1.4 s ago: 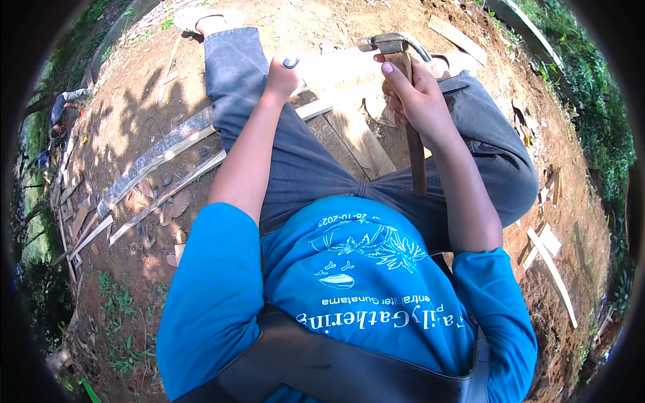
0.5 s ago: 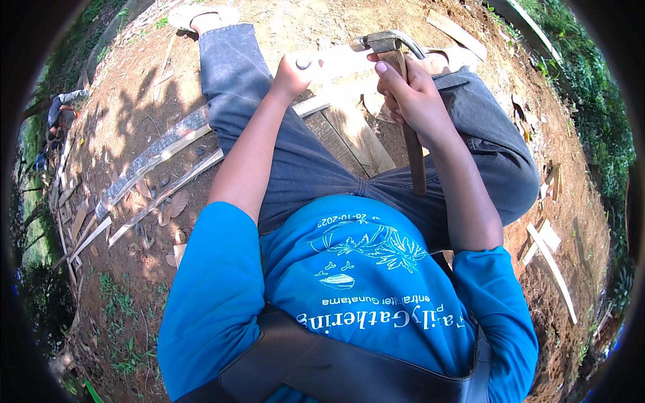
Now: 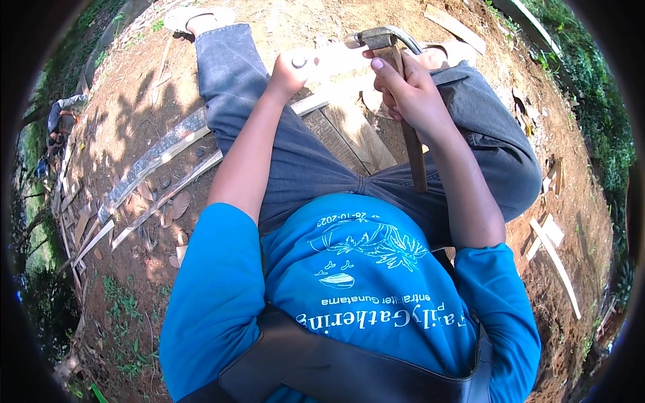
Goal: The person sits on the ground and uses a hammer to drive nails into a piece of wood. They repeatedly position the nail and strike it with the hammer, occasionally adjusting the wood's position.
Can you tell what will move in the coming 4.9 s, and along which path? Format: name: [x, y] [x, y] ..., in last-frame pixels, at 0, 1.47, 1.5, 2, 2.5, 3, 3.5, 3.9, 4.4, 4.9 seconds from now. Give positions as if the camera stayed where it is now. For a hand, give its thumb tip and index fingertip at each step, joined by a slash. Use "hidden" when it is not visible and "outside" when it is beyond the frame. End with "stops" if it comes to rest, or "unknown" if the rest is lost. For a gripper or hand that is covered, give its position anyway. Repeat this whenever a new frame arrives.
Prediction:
claw hammer with wooden handle: [402, 93] [388, 103] [389, 102] [391, 100] [397, 99] [393, 100] [393, 101] stops
blue-handled chisel: [299, 61] [296, 81] [300, 83] [341, 125] [263, 61] [281, 63] [287, 64] [285, 62] [290, 64] [298, 63]
left hand: [316, 60]/[315, 64] [320, 69]/[312, 81] [324, 73]/[314, 84] [362, 126]/[347, 122] [282, 54]/[284, 59] [299, 57]/[300, 61] [306, 60]/[307, 64] [303, 57]/[305, 61] [311, 58]/[311, 64] [321, 59]/[316, 67]
right hand: [372, 62]/[368, 61] [355, 65]/[358, 71] [355, 65]/[358, 70] [358, 62]/[359, 71] [371, 54]/[376, 75] [367, 58]/[372, 77] [367, 57]/[373, 79] [365, 57]/[373, 80] [362, 59]/[369, 79] [360, 61]/[369, 82]

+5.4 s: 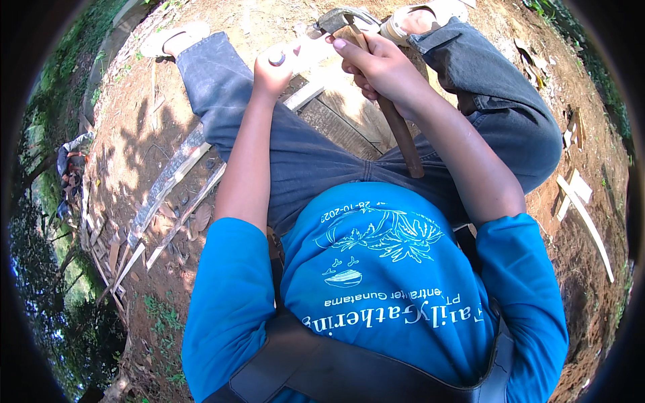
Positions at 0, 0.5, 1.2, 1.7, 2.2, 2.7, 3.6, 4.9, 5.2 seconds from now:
claw hammer with wooden handle: [377, 84] [363, 84] [290, 59] [330, 94] [374, 60] [390, 58] [377, 99] stops
blue-handled chisel: [276, 57] [280, 58] [285, 57] [293, 54] [299, 57] [202, 94] hidden hidden [205, 168]
long wide wooden plank with bark side: [304, 60] [304, 60] [304, 60] [304, 60] [304, 60] [304, 60] [277, 72] [291, 80] [290, 75]
left hand: [294, 51]/[298, 51] [302, 50]/[302, 48] [309, 51]/[305, 45] [309, 52]/[308, 44] [321, 52]/[315, 59] [233, 50]/[237, 67] [217, 143]/[198, 132] [207, 113]/[198, 99] [293, 79]/[269, 54]
right hand: [333, 45]/[347, 61] [325, 47]/[342, 60] [285, 46]/[288, 27] [302, 72]/[310, 55] [335, 37]/[353, 46] [357, 42]/[365, 29] [362, 31]/[378, 19] [360, 26]/[388, 16] [353, 27]/[382, 17]

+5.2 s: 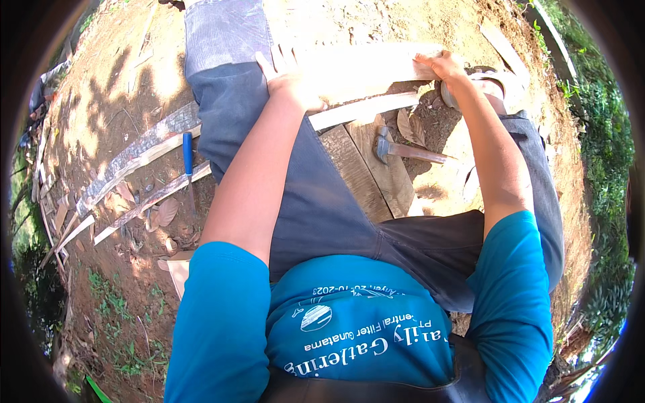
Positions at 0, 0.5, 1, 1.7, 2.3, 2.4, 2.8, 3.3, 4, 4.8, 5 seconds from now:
long wide wooden plank with bark side: [314, 77] [321, 78] [321, 77] [327, 75] [332, 74] [331, 72] [319, 75] [310, 76] [304, 67] [295, 68] [295, 70]
left hand: [324, 89]/[307, 46] [336, 88]/[314, 44] [339, 85]/[319, 46] [324, 85]/[312, 53] [324, 87]/[312, 54] [323, 91]/[311, 55] [309, 92]/[299, 62] [295, 73]/[291, 69] [305, 85]/[294, 63] [326, 74]/[304, 36] [331, 71]/[304, 41]
right hand: [411, 57]/[437, 56] [414, 61]/[443, 57] [417, 63]/[448, 60] [417, 63]/[445, 61] [421, 62]/[460, 59] [419, 62]/[463, 58] [405, 62]/[436, 57] [421, 46]/[424, 54] [433, 40]/[430, 47] [409, 40]/[424, 41] [414, 45]/[429, 45]

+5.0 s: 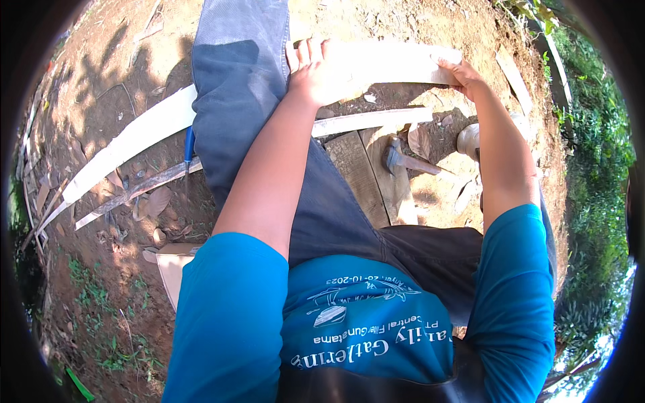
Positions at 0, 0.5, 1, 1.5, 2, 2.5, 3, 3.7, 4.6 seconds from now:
long wide wooden plank with bark side: [312, 66] [318, 76] [321, 72] [327, 73] [322, 75] [310, 87] [282, 106] [191, 142] [201, 115]
left hand: [351, 74]/[329, 39] [327, 56]/[312, 43] [327, 51]/[315, 42] [331, 52]/[320, 45] [326, 55]/[317, 47] [322, 74]/[314, 66] [320, 101]/[304, 87] [162, 137]/[149, 122] [185, 131]/[184, 130]
right hand: [433, 61]/[444, 62] [426, 74]/[438, 75] [426, 78]/[449, 76] [434, 80]/[461, 82] [429, 85]/[452, 84] [429, 83]/[446, 91] [426, 81]/[427, 84] [445, 91]/[437, 95] [447, 65]/[439, 68]

